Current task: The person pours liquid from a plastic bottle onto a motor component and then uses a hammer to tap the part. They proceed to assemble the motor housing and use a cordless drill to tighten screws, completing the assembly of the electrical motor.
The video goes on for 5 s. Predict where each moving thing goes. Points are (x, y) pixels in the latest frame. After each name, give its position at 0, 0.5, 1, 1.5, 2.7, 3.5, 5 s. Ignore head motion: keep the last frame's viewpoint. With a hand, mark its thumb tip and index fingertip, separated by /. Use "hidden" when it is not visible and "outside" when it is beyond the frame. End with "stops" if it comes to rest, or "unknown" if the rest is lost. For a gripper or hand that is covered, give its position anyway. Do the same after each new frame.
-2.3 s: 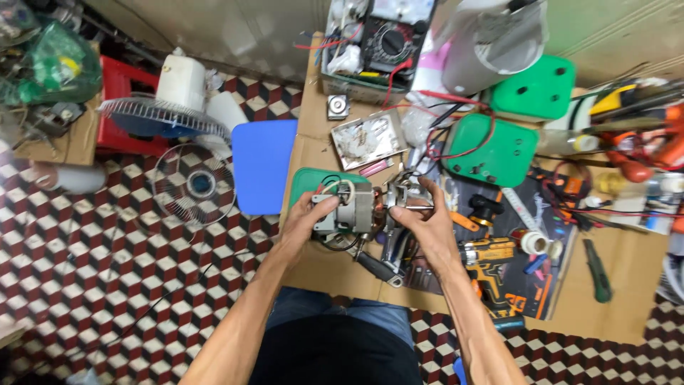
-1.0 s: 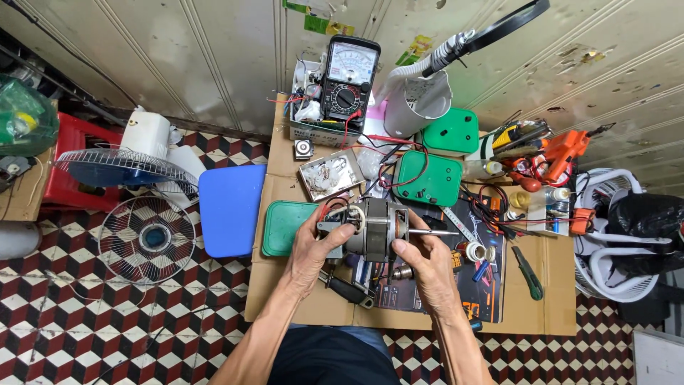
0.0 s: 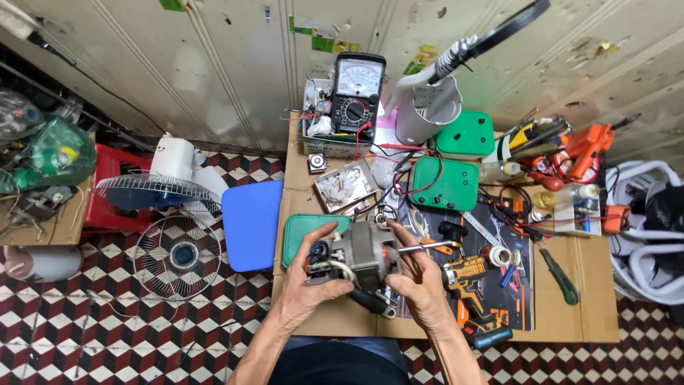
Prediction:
grey electric fan motor with wires: (358, 257) (358, 259) (371, 260) (378, 259) (357, 240) stops
left hand: (353, 288)/(336, 225) (358, 290)/(341, 242) (325, 237)/(320, 220) (363, 235)/(374, 238) (366, 244)/(344, 221) (370, 248)/(343, 224) (374, 253)/(341, 222)
right hand: (391, 279)/(391, 224) (388, 276)/(389, 227) (408, 236)/(386, 231) (408, 233)/(387, 230) (370, 229)/(367, 219) (390, 239)/(377, 229) (463, 301)/(479, 288)

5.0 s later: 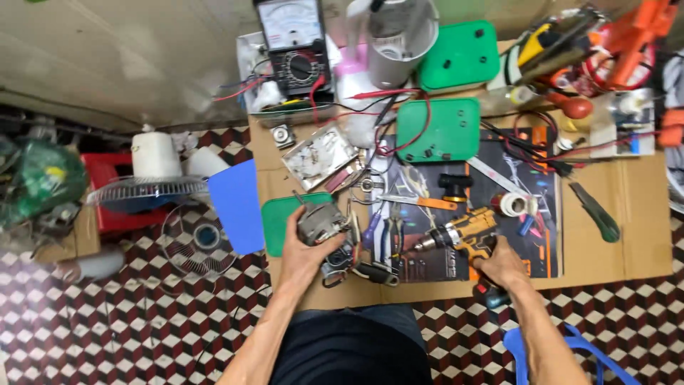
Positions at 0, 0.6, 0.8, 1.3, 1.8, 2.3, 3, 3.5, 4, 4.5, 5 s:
grey electric fan motor with wires: (326, 230) (321, 230) (316, 230) (303, 237) (304, 237) (308, 237) (307, 238) (306, 237) (305, 238) (306, 239) (300, 239)
yellow and black cordless drill: (472, 232) (562, 315) (541, 335) (430, 323) (406, 318) (403, 316) (414, 318) (425, 316) (420, 314) (414, 315) (419, 310)
left hand: (341, 240)/(305, 208) (335, 230)/(301, 208) (329, 234)/(298, 210) (303, 237)/(293, 213) (314, 241)/(286, 217) (314, 240)/(289, 221) (317, 243)/(288, 218) (318, 247)/(287, 213) (317, 247)/(288, 216) (316, 247)/(286, 215) (314, 250)/(279, 219)
right hand: (472, 260)/(491, 242) (505, 322)/(518, 299) (480, 332)/(484, 309) (414, 346)/(401, 328) (379, 337)/(386, 303) (374, 328)/(384, 300) (383, 331)/(393, 306) (392, 331)/(403, 306) (385, 327)/(396, 309) (382, 325)/(391, 309) (388, 322)/(393, 301)

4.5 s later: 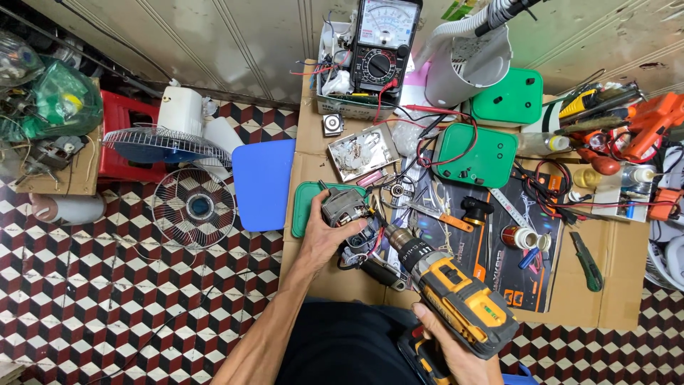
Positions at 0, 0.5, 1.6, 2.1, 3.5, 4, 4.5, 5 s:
grey electric fan motor with wires: (349, 217) (345, 216) (350, 221) (353, 215) (334, 209) (307, 207) (345, 208) (336, 230)
yellow and black cordless drill: (460, 302) (467, 297) (490, 290) (527, 341) (526, 321) (540, 291) (587, 341) (528, 266)
left hand: (364, 226)/(330, 192) (362, 228)/(324, 194) (371, 233)/(327, 198) (357, 202)/(325, 198) (311, 189)/(338, 189) (288, 186)/(312, 185) (331, 192)/(346, 190) (316, 218)/(334, 208)
right hand: (420, 309)/(428, 296) (428, 306)/(432, 289) (459, 301)/(446, 284) (475, 358)/(482, 329) (482, 330)/(487, 310) (517, 284)/(510, 274) (565, 330)/(555, 316) (512, 268)/(499, 266)

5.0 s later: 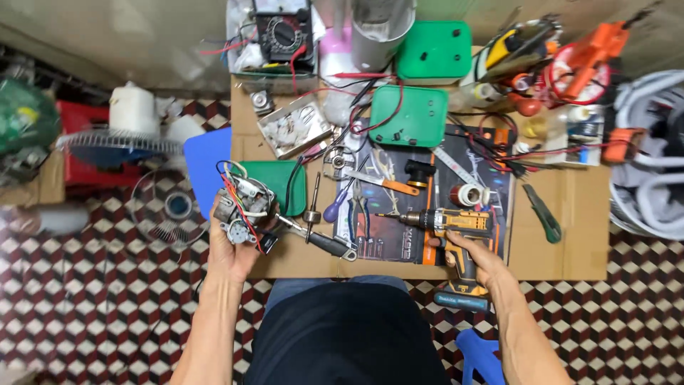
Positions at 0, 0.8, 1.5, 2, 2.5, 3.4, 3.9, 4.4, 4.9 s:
grey electric fan motor with wires: (246, 206) (249, 220) (230, 189) (245, 188) (259, 205) (259, 203) (265, 206) (241, 193) (236, 192)
yellow and black cordless drill: (463, 228) (450, 214) stops
thin metal screw: hidden hidden hidden (308, 178) (304, 182) (283, 190) (290, 186) (258, 179) (251, 176)
left hand: (217, 195)/(243, 186) (225, 209)/(243, 201) (198, 176)/(228, 176) (219, 177)/(247, 173) (233, 192)/(263, 184) (239, 188)/(266, 181) (240, 190)/(270, 184) (250, 198)/(225, 181) (267, 202)/(216, 176)
right hand: (450, 232)/(441, 232) (327, 179)/(325, 169) (322, 172)/(318, 164) (312, 179)/(319, 166) (312, 189)/(314, 181) (283, 197)/(287, 186) (298, 193)/(302, 180) (261, 187)/(263, 171) (254, 182)/(256, 169)

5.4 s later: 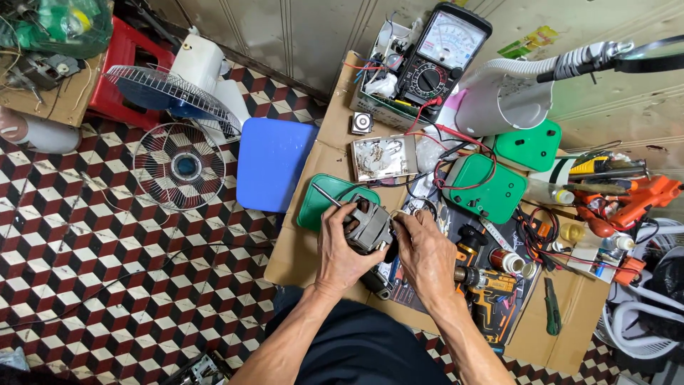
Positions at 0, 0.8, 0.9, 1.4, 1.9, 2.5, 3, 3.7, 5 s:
grey electric fan motor with wires: (369, 227) (369, 221) (367, 218) (356, 203) (355, 199) (348, 205) (346, 211) (345, 218) (353, 220)
left hand: (383, 246)/(350, 204) (389, 237)/(350, 199) (389, 233)/(346, 199) (372, 212)/(337, 191) (368, 209)/(338, 190) (346, 209)/(344, 192) (320, 205)/(333, 195) (327, 200)/(338, 204) (329, 207)/(335, 202)
right hand: (395, 227)/(397, 218) (404, 226)/(406, 211) (414, 226)/(418, 207) (370, 215)/(376, 203) (362, 214)/(369, 204) (345, 213)/(351, 203) (336, 200)/(341, 193) (425, 193)/(418, 199) (384, 177)/(377, 168)

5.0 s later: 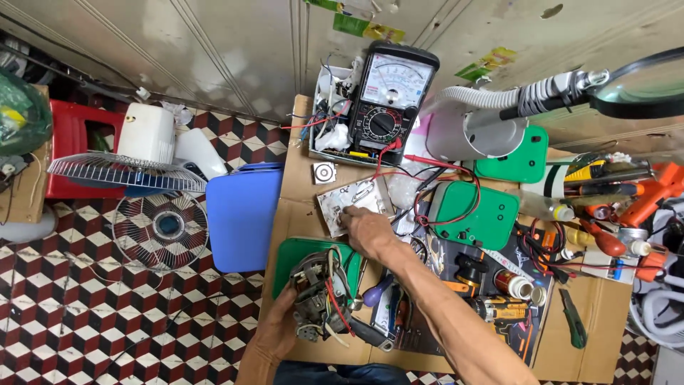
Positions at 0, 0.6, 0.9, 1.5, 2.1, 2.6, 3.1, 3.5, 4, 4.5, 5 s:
grey electric fan motor with wires: (323, 292) (326, 294) (325, 294) (324, 294) (324, 294) (319, 281) (316, 277) (317, 275) (330, 274) (362, 281) (349, 267)
left hand: (292, 288)/(303, 269) (295, 289)/(305, 267) (297, 290)/(309, 268) (297, 288)/(312, 264) (303, 282)/(320, 263) (321, 274)/(322, 252) (318, 272)/(318, 248) (321, 273)/(317, 247) (308, 272)/(319, 259) (329, 273)/(353, 260) (319, 265)/(344, 243)
right hand: (353, 232)/(344, 221) (375, 199)/(373, 198) (364, 204)/(365, 207) (376, 204)/(366, 198) (380, 244)/(376, 241) (330, 273)/(326, 267) (317, 265)/(326, 264) (327, 267)/(331, 265) (382, 337)/(387, 316) outside outside/(450, 376)

